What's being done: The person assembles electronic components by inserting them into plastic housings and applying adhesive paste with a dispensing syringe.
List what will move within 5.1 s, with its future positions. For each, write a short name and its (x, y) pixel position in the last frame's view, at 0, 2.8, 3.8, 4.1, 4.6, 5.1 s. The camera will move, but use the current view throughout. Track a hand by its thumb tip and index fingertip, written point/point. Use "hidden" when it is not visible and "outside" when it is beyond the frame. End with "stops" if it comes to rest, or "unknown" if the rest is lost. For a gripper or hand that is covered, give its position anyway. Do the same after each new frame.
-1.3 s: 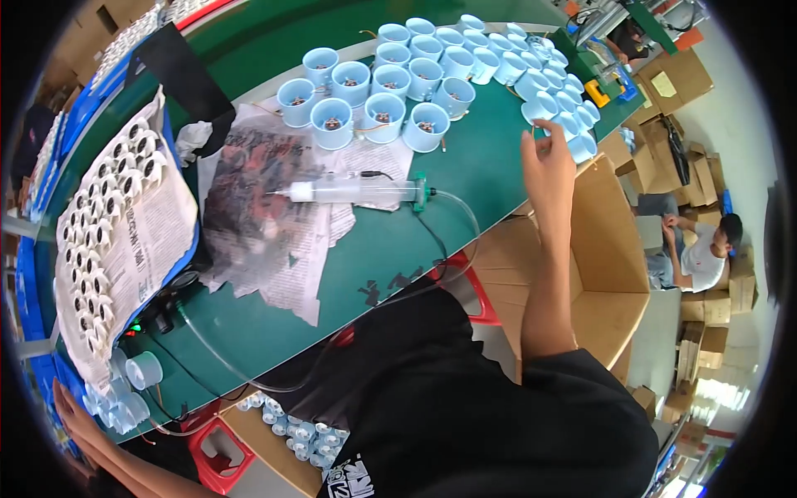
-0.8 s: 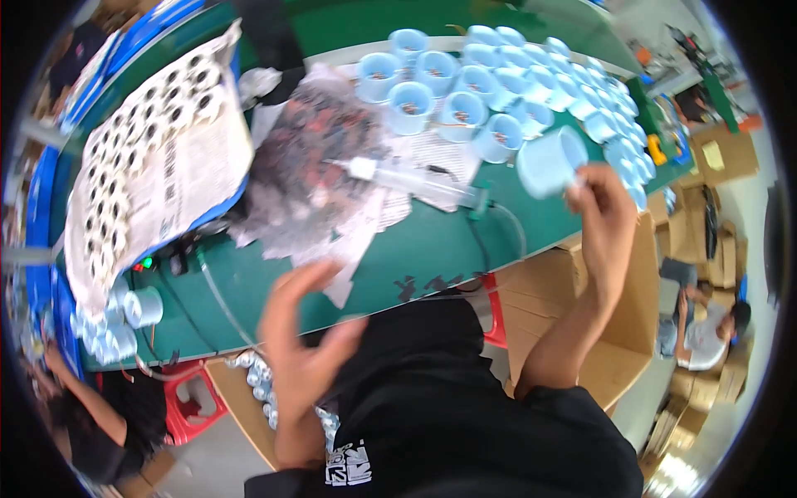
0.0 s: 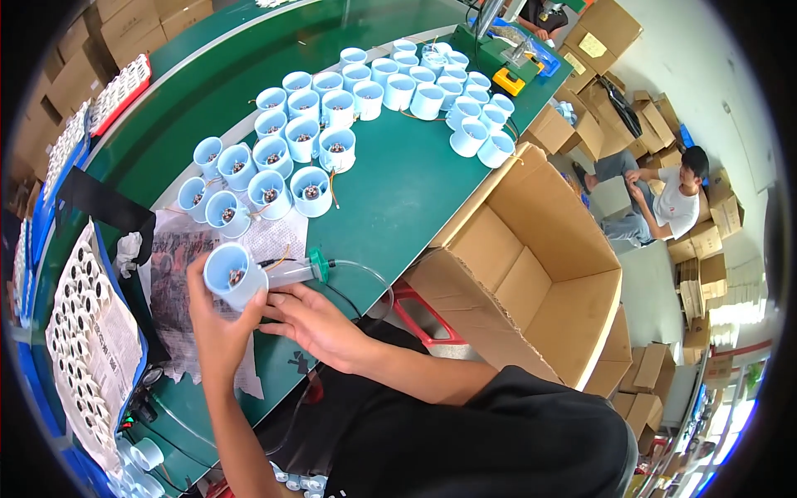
light blue plastic housing: (234, 274) hidden (262, 337) (263, 335) (258, 334) (252, 338)
clear dispensing syringe: (289, 271) (289, 311) (279, 244) (250, 261) (240, 282) (240, 282)
right hand: (277, 296)/(261, 283) (265, 328)/(266, 299) (305, 218)/(280, 251) (267, 241)/(265, 278) (97, 341)/(87, 342) (118, 344)/(113, 351)

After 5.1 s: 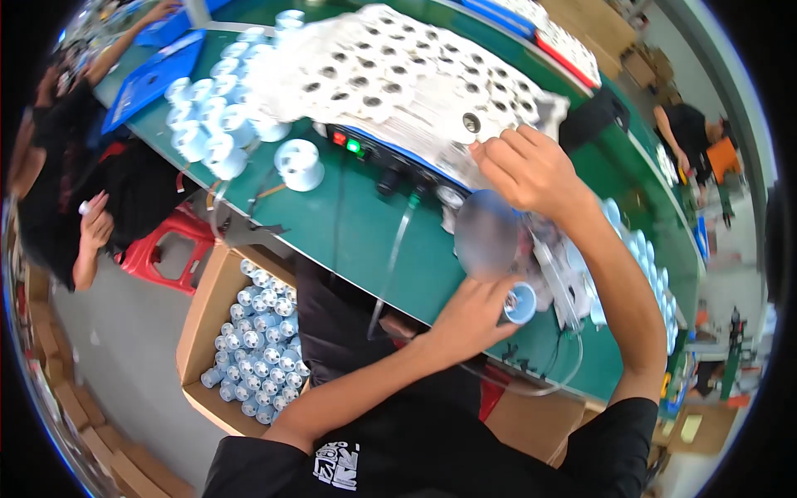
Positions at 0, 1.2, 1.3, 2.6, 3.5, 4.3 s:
light blue plastic housing: (518, 303) (505, 303) (507, 302) (532, 276) hidden hidden
light blue plastic housing: hidden hidden hidden hidden (634, 301) (635, 322)
white fan impeller: (471, 126) (506, 301) (507, 301) (535, 274) hidden hidden
left hand: (512, 322)/(520, 280) (499, 319)/(514, 277) (500, 319)/(514, 276) (531, 307)/(522, 289) (155, 89)/(155, 73) (527, 344)/(562, 294)
right hand: (491, 159)/(488, 153) (556, 299)/(550, 323) (565, 299)/(556, 327) (541, 325)/(532, 317) (557, 348)/(563, 336) (616, 336)/(625, 336)

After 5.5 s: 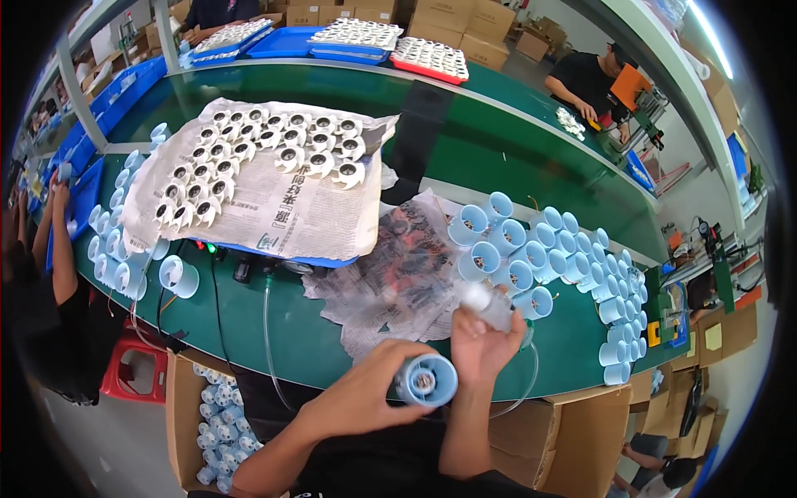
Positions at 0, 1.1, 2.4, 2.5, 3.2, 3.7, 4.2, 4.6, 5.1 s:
light blue plastic housing: (426, 380) (415, 351) (415, 350) (415, 350) (410, 348) (420, 348) (419, 343) (417, 349) (408, 347)
clear dispensing syringe: (489, 306) (490, 362) (487, 362) (488, 362) (500, 327) (470, 307) (455, 308) stops
white fan impeller: hidden hidden hidden hidden hidden (299, 155) (297, 155) (334, 170) (410, 346)
left hand: (427, 411)/(430, 355) (406, 372)/(407, 327) unknown
right hand: (522, 312)/(504, 285) (488, 360)/(488, 334) (486, 361)/(486, 333) (487, 361)/(487, 333) (524, 323)/(506, 328) (509, 311)/(458, 318) (306, 182)/(297, 173) (317, 177)/(318, 173) (432, 338)/(434, 338)

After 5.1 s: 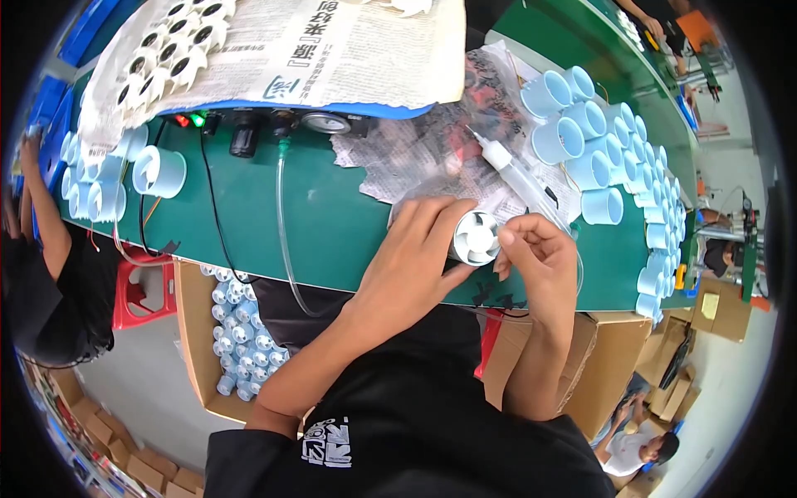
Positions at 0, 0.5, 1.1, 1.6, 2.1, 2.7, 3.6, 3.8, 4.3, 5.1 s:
light blue plastic housing: (474, 239) (476, 243) (493, 239) (195, 172) (107, 37) hidden hidden hidden hidden hidden
light blue plastic housing: (648, 305) (648, 305) (648, 305) (648, 305) (648, 305) (648, 305) (644, 296) (632, 260) (649, 277) (564, 202)
light blue plastic housing: (650, 281) (650, 281) (650, 281) (650, 281) (650, 281) (650, 281) (645, 274) (627, 238) (617, 241) (617, 241)
white fan impeller: (477, 238) (474, 238) (347, 194) (214, 156) hidden hidden hidden hidden hidden hidden
left hand: (467, 268)/(476, 206) (464, 272)/(475, 210) (484, 268)/(488, 207) (234, 207)/(160, 134) (112, 48)/(103, 26) (87, 70)/(90, 61) (427, 295)/(438, 288) (430, 297)/(443, 290) (438, 303)/(452, 290) (568, 234)/(557, 171)
right hand: (508, 232)/(507, 230) (483, 254)/(484, 248) (523, 235)/(519, 246) (520, 269)/(512, 281) (493, 265)/(498, 292) (607, 272)/(608, 275) (639, 286)/(642, 282) (622, 263)/(625, 252) (627, 296)/(638, 286) (551, 249)/(533, 223)

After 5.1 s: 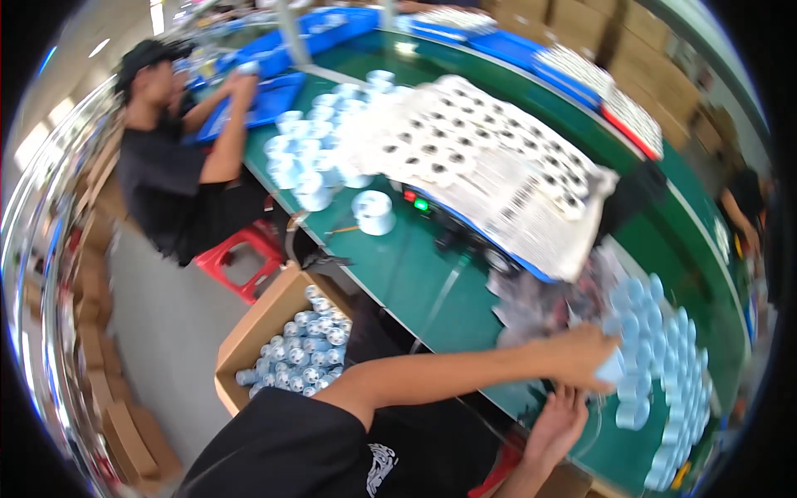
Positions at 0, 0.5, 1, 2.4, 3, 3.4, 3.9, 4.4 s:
light blue plastic housing: (608, 366) (604, 390) hidden (554, 369) stops
left hand: (602, 389)/(612, 344) (592, 414)/(616, 360) (606, 460)/(643, 402) (530, 397)/(557, 356) stops
right hand: (586, 401)/(581, 380) (596, 399)/(589, 376) (612, 370)/(600, 346) (615, 407)/(605, 394) (610, 404)/(602, 391) stops

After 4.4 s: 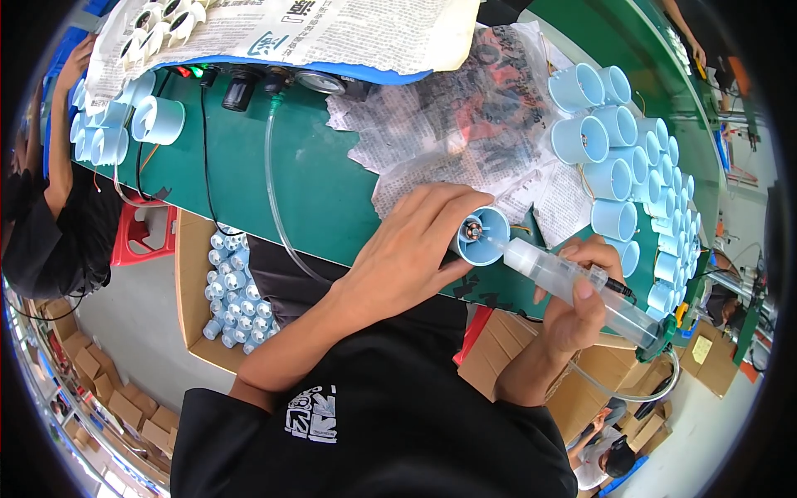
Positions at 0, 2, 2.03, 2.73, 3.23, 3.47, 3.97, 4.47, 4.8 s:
light blue plastic housing: (481, 235) hidden hidden (477, 234) (475, 236) (475, 239) (501, 238) hidden (107, 33)
clear dispensing syringe: (580, 291) (548, 195) stops
white fan impeller: hidden (389, 179) (421, 185) (478, 233) (473, 233) (474, 240) hidden hidden hidden
left hand: (466, 259)/(488, 198) (460, 253)/(468, 216) (456, 260)/(463, 217) (460, 258)/(480, 197) (457, 258)/(480, 200) (461, 260)/(483, 203) (490, 266)/(493, 230) unknown
right hand: (588, 286)/(570, 250) (434, 217)/(422, 211) (449, 232)/(446, 219) (496, 228)/(497, 239) (516, 238)/(520, 228) (507, 249)/(499, 257) (578, 260)/(536, 281) (564, 239)/(529, 267) (546, 241)/(509, 263)

